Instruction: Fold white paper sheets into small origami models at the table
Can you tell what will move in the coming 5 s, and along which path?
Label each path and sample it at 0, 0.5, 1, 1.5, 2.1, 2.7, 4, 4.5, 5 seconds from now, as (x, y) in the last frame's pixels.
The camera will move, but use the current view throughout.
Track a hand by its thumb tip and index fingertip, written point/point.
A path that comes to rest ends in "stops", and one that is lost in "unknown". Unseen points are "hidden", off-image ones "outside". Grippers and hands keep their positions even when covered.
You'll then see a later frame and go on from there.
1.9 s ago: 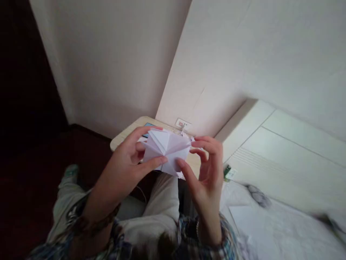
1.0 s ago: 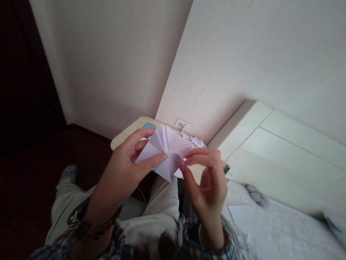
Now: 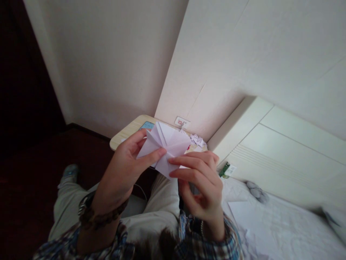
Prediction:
white folded origami paper: (166, 148) (168, 147) (169, 147) (168, 148) (167, 147) (168, 149) (169, 148) (179, 159) (175, 154)
left hand: (167, 149)/(164, 137) (171, 148)/(163, 135) (174, 152)/(166, 136) (172, 150)/(164, 135) (175, 152)/(165, 134) (175, 154)/(166, 135) (174, 149)/(158, 125) (181, 177)/(190, 151) (175, 151)/(174, 143)
right hand: (183, 176)/(171, 179) (177, 162)/(190, 142) (175, 160)/(175, 159) (178, 160)/(181, 164) (175, 159)/(181, 165) (181, 153)/(184, 167) (172, 159)/(173, 170) (187, 156)/(184, 165) (188, 153)/(193, 150)

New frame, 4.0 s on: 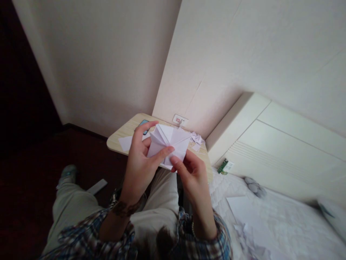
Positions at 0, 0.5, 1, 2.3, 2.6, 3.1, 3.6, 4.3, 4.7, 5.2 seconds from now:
white folded origami paper: (169, 145) (179, 155) (174, 150) (174, 166) (173, 176) (167, 179) (174, 180) (178, 181) (177, 176) (180, 176)
left hand: (173, 145)/(157, 122) (181, 173)/(190, 147) (174, 148)/(173, 140) (172, 148)/(176, 151) (170, 157)/(171, 164) (167, 155)/(170, 165) (174, 157)/(179, 165) (178, 158)/(177, 169) (178, 158)/(178, 168) (181, 159)/(184, 164)
right hand: (172, 156)/(173, 167) (186, 152)/(183, 161) (187, 149)/(192, 146) (187, 169)/(183, 159) (185, 176)/(180, 165) (182, 176)/(175, 166) (187, 182)/(180, 170) (190, 178)/(182, 175) (182, 173)/(190, 171) (183, 171)/(185, 181)

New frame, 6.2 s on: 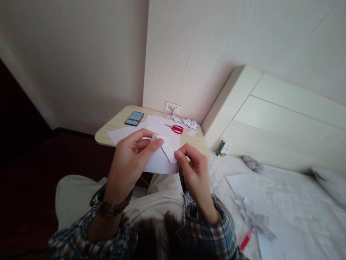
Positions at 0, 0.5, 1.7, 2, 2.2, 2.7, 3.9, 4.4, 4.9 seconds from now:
white folded origami paper: (163, 155) (163, 156) (168, 140) (166, 128) (165, 116) (159, 115) (162, 118) stops
left hand: (163, 139)/(159, 143) (164, 141)/(160, 148) (169, 138)/(167, 135) (167, 123)/(164, 121) (163, 112)/(158, 113) (158, 113)/(154, 113) (160, 120)/(158, 117) (162, 121)/(160, 121) (162, 121)/(161, 121)
right hand: (175, 150)/(177, 165) (169, 149)/(173, 164) (175, 135)/(173, 145) (168, 123)/(171, 130) (167, 112)/(171, 118) (161, 114)/(163, 118) (161, 119)/(162, 122) stops

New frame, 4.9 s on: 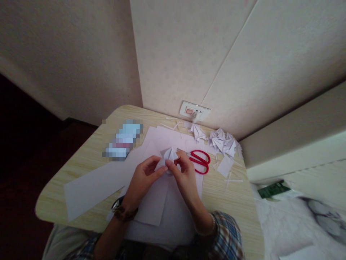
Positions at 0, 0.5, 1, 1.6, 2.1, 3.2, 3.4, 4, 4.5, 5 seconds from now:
white folded origami paper: (169, 159) (168, 161) (161, 162) (161, 163) (161, 163) (159, 162) (159, 162) (163, 166) (163, 167) (162, 168)
left hand: (169, 167)/(167, 163) (170, 168)/(166, 169) (163, 162)/(158, 155) (162, 161)/(157, 153) (161, 160)/(155, 155) (161, 162)/(154, 155) (161, 162)/(156, 154) (164, 165)/(161, 158) (163, 166)/(160, 166) (166, 167)/(163, 165)

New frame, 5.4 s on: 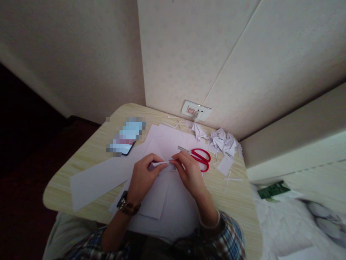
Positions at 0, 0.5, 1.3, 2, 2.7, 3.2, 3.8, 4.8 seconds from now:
white folded origami paper: (164, 165) (165, 165) (169, 165) (158, 161) (201, 102) (189, 74) (205, 73) (202, 70)
left hand: (166, 163)/(163, 165) (164, 162)/(163, 166) (168, 164)/(165, 163) (164, 164)/(157, 164) (210, 95)/(206, 100) (192, 68)/(176, 78) (200, 82)/(194, 72) (206, 80)/(202, 69)
right hand: (171, 160)/(170, 163) (169, 162)/(168, 165) (172, 158)/(176, 163) (160, 147)/(170, 155) (215, 80)/(212, 95) (181, 83)/(187, 106) (200, 83)/(207, 107) (187, 96)/(192, 90)

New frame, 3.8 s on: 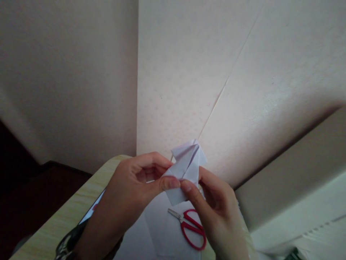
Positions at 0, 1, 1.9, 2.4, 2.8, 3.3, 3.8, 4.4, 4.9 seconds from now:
white folded origami paper: (184, 170) (183, 160) (184, 184) (180, 179) (178, 179) (176, 181) (175, 182) (173, 190) (172, 188)
left hand: (181, 180)/(175, 172) (186, 175)/(183, 156) (180, 194)/(182, 178) (179, 178)/(176, 184) (179, 181)/(178, 165) (172, 181)/(177, 165) (174, 182)/(178, 166) (174, 188)/(177, 156) (171, 185)/(168, 170)
right hand: (181, 180)/(190, 200) (172, 184)/(176, 179) (188, 180)/(191, 186) (186, 174)/(183, 183) (195, 169)/(190, 150) (195, 171)/(188, 160) (192, 174)/(188, 158) (204, 176)/(190, 163) (194, 182)/(186, 176)

